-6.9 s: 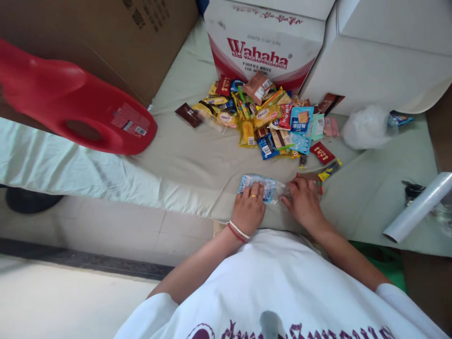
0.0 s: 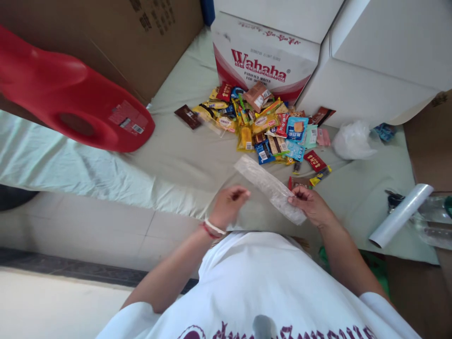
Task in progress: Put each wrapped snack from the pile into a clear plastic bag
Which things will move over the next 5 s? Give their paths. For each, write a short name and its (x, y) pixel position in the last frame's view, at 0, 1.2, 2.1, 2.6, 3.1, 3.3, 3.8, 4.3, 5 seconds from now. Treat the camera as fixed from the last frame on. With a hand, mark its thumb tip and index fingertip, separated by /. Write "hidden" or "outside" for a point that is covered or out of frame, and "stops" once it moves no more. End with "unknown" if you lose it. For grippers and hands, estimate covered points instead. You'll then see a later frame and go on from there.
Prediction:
clear plastic sheet: (270, 189) (266, 189) (271, 197) (262, 191) (270, 193) (270, 193) (260, 191) (256, 188) (264, 186)
left hand: (248, 190)/(245, 194) (271, 204)/(270, 208) (264, 185)/(263, 185) (258, 182)/(260, 184) (259, 184)/(258, 188) (262, 187)/(262, 192) (246, 175)/(242, 182) (254, 175)/(249, 181) (248, 207)/(241, 202)
right hand: (288, 199)/(293, 200) (278, 198)/(278, 201) (286, 197)/(286, 199) (261, 181)/(260, 185) (269, 182)/(271, 184) (263, 186)/(263, 185) (275, 176)/(277, 178) (267, 181)/(268, 181) (286, 152)/(289, 157)

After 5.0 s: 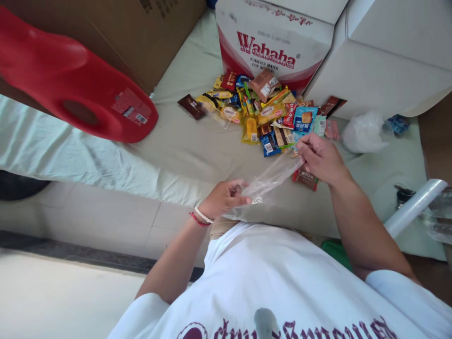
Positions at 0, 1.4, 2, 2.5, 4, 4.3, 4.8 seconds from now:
clear plastic sheet: (270, 178) (253, 181) (259, 192) (258, 185) stops
blue cracker packet: (305, 119) (305, 119) (305, 119) (305, 119) hidden (283, 160) (252, 181)
mint green snack packet: (319, 126) (319, 126) (319, 126) (319, 126) (319, 126) (319, 126) (307, 125)
left hand: (254, 199)/(246, 194) (227, 174)/(226, 178) (262, 184)/(269, 170) (243, 181)/(244, 164) (235, 182)/(234, 166) stops
right hand: (294, 143)/(296, 149) (280, 160)/(280, 161) (280, 154)/(277, 157) (270, 204)/(263, 190) unknown

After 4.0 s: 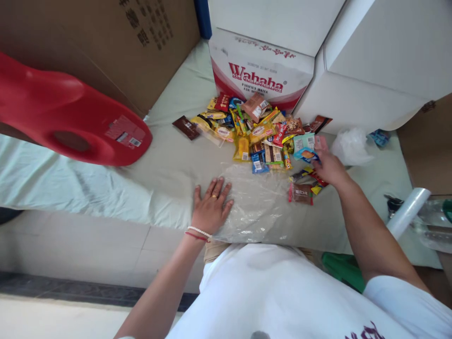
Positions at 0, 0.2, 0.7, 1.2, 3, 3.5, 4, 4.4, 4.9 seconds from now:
blue cracker packet: hidden (278, 180) (251, 203) stops
brown snack packet with red ends: (301, 193) (301, 193) (301, 193) (301, 193) (301, 193) (303, 197) (260, 205) (247, 213) (247, 213)
mint green snack packet: (304, 143) (304, 143) (299, 143) (313, 152) (323, 175) stops
light brown snack packet: (256, 106) (256, 106) (256, 106) (256, 106) hidden (296, 123) stops
left hand: (231, 200)/(231, 184) (231, 200)/(231, 184) (231, 200)/(231, 184) (231, 199)/(231, 183) (230, 200)/(231, 183) (226, 201)/(227, 184) (213, 211)/(212, 193) (210, 238)/(218, 237) (222, 191)/(220, 196)

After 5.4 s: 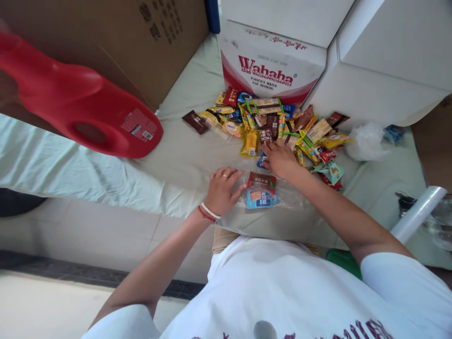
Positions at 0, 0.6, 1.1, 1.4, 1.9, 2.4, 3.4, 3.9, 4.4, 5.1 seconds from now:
clear plastic sheet: (261, 190) (264, 192) (258, 192) (264, 195) (275, 193) (273, 191) (307, 198) (357, 165) (402, 137) (402, 137)
blue cracker packet: (261, 197) (261, 197) (256, 200) (255, 200) (258, 196) (261, 192) (307, 198) (359, 164) (402, 137) (402, 137)
clear plastic sheet: hidden hidden hidden hidden hidden hidden hidden hidden (385, 150) (353, 196)
left hand: (243, 184)/(241, 176) (254, 189)/(252, 183) (242, 179)/(235, 164) (234, 192)/(231, 192) (264, 197)/(264, 195) (265, 206)/(270, 191) (283, 233)/(290, 232) (236, 206)/(236, 205) (235, 209)/(237, 206) (212, 159)/(210, 155)
right hand: (265, 162)/(263, 151) (265, 167)/(261, 168) (262, 195)/(253, 195) (264, 210)/(250, 211) (262, 209)/(253, 213) (278, 186)/(277, 186) (324, 196)/(322, 192) unknown

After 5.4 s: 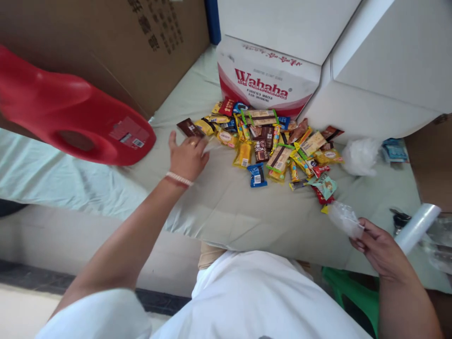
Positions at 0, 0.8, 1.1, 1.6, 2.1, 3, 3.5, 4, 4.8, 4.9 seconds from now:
clear plastic sheet: (345, 219) (274, 208) (271, 206) (268, 208) (248, 216) (264, 207) (257, 213) (255, 196) (248, 205) (247, 207)
left hand: (209, 154)/(208, 146) (266, 215)/(260, 206) (262, 215)/(262, 212) (242, 203)/(242, 202) (251, 215)/(243, 212) (258, 211)/(253, 215) (229, 204)/(221, 207) (240, 189)/(230, 196) (231, 198)/(231, 205) (217, 188)/(215, 191)
right hand: (351, 227)/(351, 228) (289, 207)/(288, 210) (281, 208)/(281, 212) (297, 209)/(297, 203) (261, 221)/(261, 207) (270, 213)/(278, 193) (296, 190)/(296, 195) (289, 171)/(280, 177) (278, 193)/(277, 196) (281, 199)/(281, 203)

